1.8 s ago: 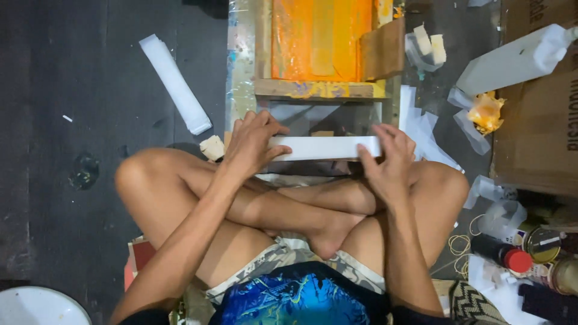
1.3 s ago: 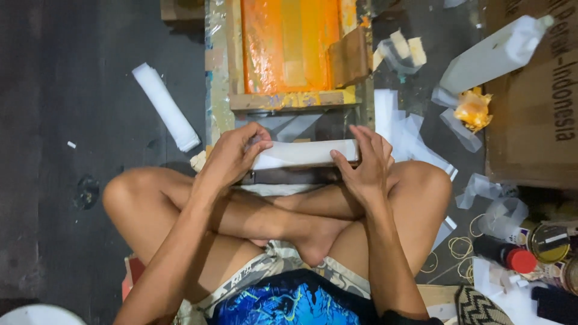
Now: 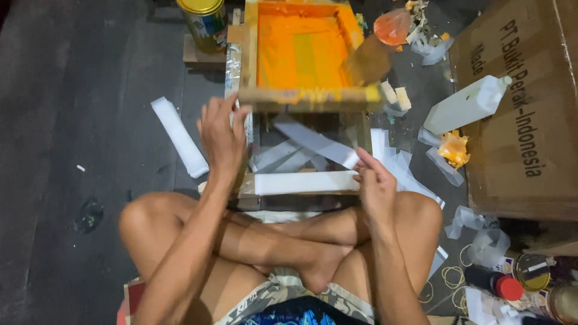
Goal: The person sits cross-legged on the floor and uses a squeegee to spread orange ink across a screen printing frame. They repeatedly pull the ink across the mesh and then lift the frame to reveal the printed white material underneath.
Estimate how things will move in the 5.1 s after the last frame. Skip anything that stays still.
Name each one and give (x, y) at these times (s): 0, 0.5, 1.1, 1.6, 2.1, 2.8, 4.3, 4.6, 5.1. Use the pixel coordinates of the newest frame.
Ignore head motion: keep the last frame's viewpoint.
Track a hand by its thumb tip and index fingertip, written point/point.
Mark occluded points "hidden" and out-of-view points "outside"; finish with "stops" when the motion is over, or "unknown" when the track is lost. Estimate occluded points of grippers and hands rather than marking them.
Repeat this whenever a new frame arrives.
wooden screen printing frame with orange ink: (303, 52) (306, 34) (307, 28) (305, 24) (308, 24) (307, 21) (300, 72) stops
wooden squeegee: (368, 61) (368, 61) (368, 61) (368, 61) (368, 61) (368, 61) (368, 61) (351, 101) (310, 55)
translucent white plastic strip: (316, 142) (283, 121) (300, 102) (300, 99) (300, 98) (298, 98) hidden hidden hidden
left hand: (249, 107)/(239, 98) (244, 68)/(233, 59) (242, 63)/(231, 54) (239, 57)/(230, 48) (239, 56)/(232, 46) (238, 54)/(230, 45) (260, 143)/(244, 133) (269, 83)/(249, 93) (259, 86)/(249, 92)
right hand: (363, 172)/(361, 151) (301, 175)/(288, 161) (313, 155)/(302, 143) (311, 157)/(302, 148) (312, 154)/(301, 147) (312, 156)/(302, 147) (332, 167)/(316, 154) (350, 122)/(373, 108) (318, 67)/(312, 52)

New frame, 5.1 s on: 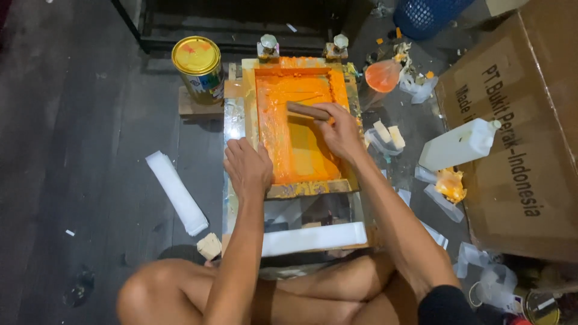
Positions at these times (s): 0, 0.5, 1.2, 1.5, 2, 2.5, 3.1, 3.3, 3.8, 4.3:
wooden squeegee: (310, 112) (307, 167) (306, 112) (304, 133) (311, 184) (299, 114) (314, 187) (306, 145) (304, 149) (310, 183)
right hand: (317, 120)/(311, 107) (312, 169)/(303, 160) (318, 117)/(304, 110) (316, 139)/(302, 130) (322, 183)/(307, 179) (305, 121)/(295, 109) (324, 187)/(311, 178) (322, 147)/(305, 138) (312, 152)/(299, 147) (317, 183)/(304, 176)

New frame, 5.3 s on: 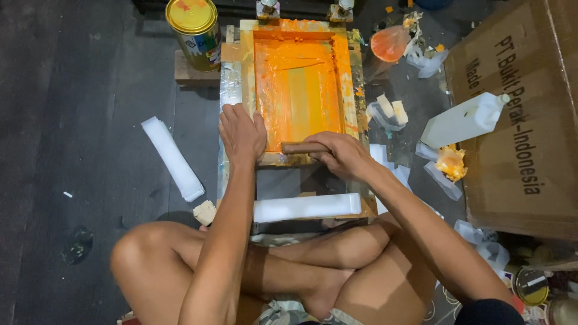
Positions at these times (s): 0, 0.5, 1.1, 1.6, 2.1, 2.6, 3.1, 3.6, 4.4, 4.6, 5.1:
wooden squeegee: (305, 149) (303, 81) (304, 150) (303, 83) (302, 134) (303, 133) (298, 101) (305, 148) (300, 134) (303, 150) (298, 81)
right hand: (318, 150)/(304, 144) (310, 89)/(301, 75) (320, 155)/(302, 145) (310, 91)/(301, 77) (314, 138)/(300, 128) (312, 139)/(300, 131) (308, 106)/(295, 98) (318, 154)/(302, 146) (313, 136)/(297, 127) (315, 154)/(301, 147) (310, 91)/(297, 76)

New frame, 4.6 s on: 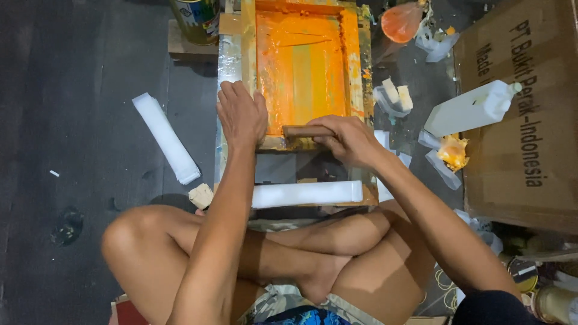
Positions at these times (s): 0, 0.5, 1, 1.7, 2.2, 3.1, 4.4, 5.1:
wooden squeegee: (308, 133) (304, 58) (308, 125) (308, 53) (311, 132) (305, 88) (307, 132) (353, 96)
right hand: (320, 137)/(305, 129) (316, 69)/(304, 52) (323, 129)/(305, 118) (314, 60)/(306, 45) (327, 135)/(313, 125) (316, 91)/(299, 84) (321, 135)/(307, 129) (349, 106)/(354, 116)

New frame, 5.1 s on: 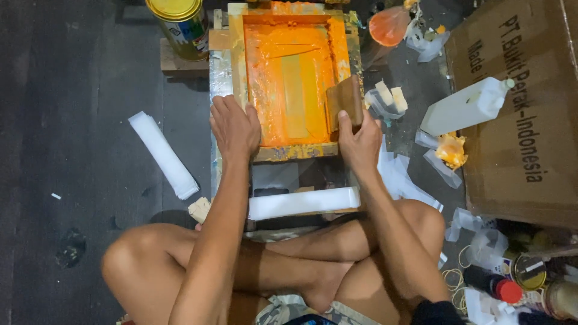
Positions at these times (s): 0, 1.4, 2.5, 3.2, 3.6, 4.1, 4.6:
wooden screen printing frame with orange ink: (292, 79) (304, 43) (294, 83) stops
translucent white plastic strip: hidden (296, 124) (338, 159) (118, 153) (154, 155) (160, 153) (167, 151)
left hand: (249, 105)/(237, 103) (243, 81)/(217, 58) (232, 154)/(222, 131) (134, 149)/(152, 157) (147, 147)/(159, 155) (165, 158)/(162, 162) (178, 163)/(176, 164)
right hand: (341, 113)/(347, 123) (301, 175)/(304, 164) (360, 153)/(355, 145) (149, 157)/(143, 157) (177, 177)/(174, 179) (190, 183)/(186, 184) (196, 185)/(189, 185)

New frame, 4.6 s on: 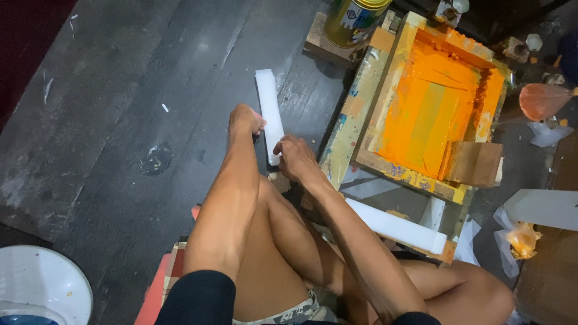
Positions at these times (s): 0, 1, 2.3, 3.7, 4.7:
translucent white plastic strip: (270, 116) (292, 131) stops
translucent white plastic strip: hidden (387, 224) (417, 235) (418, 235) (428, 232)
left hand: (262, 128)/(260, 128) (358, 212)/(361, 201) (390, 212)/(388, 218) (387, 208)/(386, 210) (386, 212)/(392, 209)
right hand: (284, 159)/(276, 155) (415, 237)/(429, 225) (444, 242)/(449, 239) (466, 258)/(470, 237) (473, 258)/(478, 255)

